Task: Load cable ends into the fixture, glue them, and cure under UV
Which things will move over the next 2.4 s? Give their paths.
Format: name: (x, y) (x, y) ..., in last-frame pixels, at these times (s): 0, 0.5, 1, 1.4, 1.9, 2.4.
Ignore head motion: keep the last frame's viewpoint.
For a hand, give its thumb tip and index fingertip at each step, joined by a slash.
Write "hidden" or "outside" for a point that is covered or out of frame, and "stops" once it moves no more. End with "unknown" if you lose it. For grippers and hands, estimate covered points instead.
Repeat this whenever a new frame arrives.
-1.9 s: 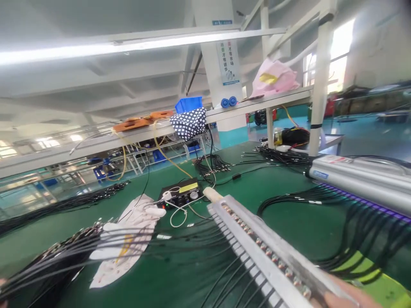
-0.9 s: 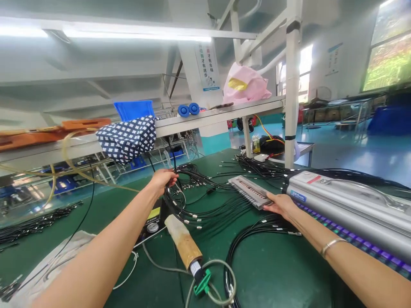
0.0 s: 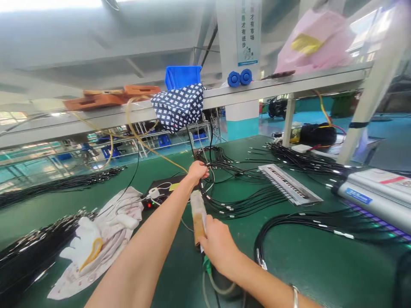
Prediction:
bundle of black cables with white labels: (225, 207) (230, 212) stops
silver UV curing lamp: (379, 195) outside outside (331, 178) (298, 175) (294, 173)
left hand: (209, 168)/(207, 166) (213, 188)/(211, 178) (218, 195)/(221, 191) (219, 198)/(221, 195) (219, 201)/(222, 197) (217, 201)/(221, 197)

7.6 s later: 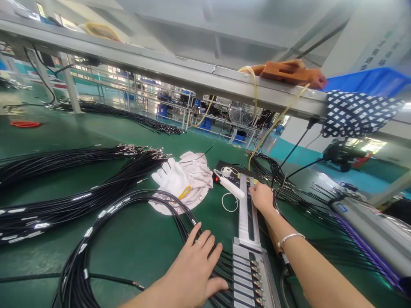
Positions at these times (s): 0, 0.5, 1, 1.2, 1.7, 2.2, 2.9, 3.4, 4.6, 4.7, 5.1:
slotted metal cable fixture with hinged clamp: (250, 269) (257, 286) outside stops
looped bundle of black cables with white labels: (122, 244) (122, 244) (122, 244) (122, 244) (139, 230) (145, 223) (132, 230) (129, 238) (118, 281) (121, 287) (130, 299)
left hand: (232, 284)/(223, 244) (226, 267)/(214, 252) (232, 253)/(213, 259) (236, 246)/(213, 255) (229, 244)/(209, 255) (217, 245)/(198, 253) (227, 261)/(196, 282) (224, 279)/(204, 293) (224, 302)/outside outside outside
right hand: (252, 188)/(254, 190) (253, 204)/(251, 209) (263, 246)/(253, 234) (259, 246)/(247, 231) (257, 246)/(244, 234) (252, 250)/(244, 235) (252, 241)/(243, 236) (250, 242)/(243, 238) (250, 242)/(245, 241) (251, 243)/(247, 241) (256, 245)/(250, 244)

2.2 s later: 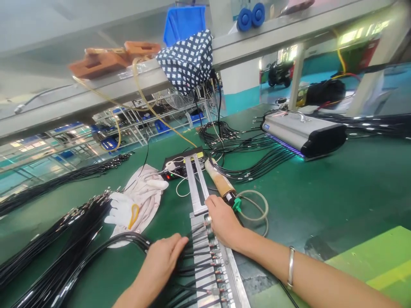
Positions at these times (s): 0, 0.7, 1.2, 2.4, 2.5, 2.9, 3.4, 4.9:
looped bundle of black cables with white labels: (125, 269) (109, 289) (110, 296) outside outside outside outside outside
left hand: (182, 238)/(175, 255) (187, 245)/(176, 277) (190, 259)/(187, 279) (201, 272)/(199, 286) (205, 275)/(202, 291) (203, 279)/(201, 303) (197, 294)/outside outside

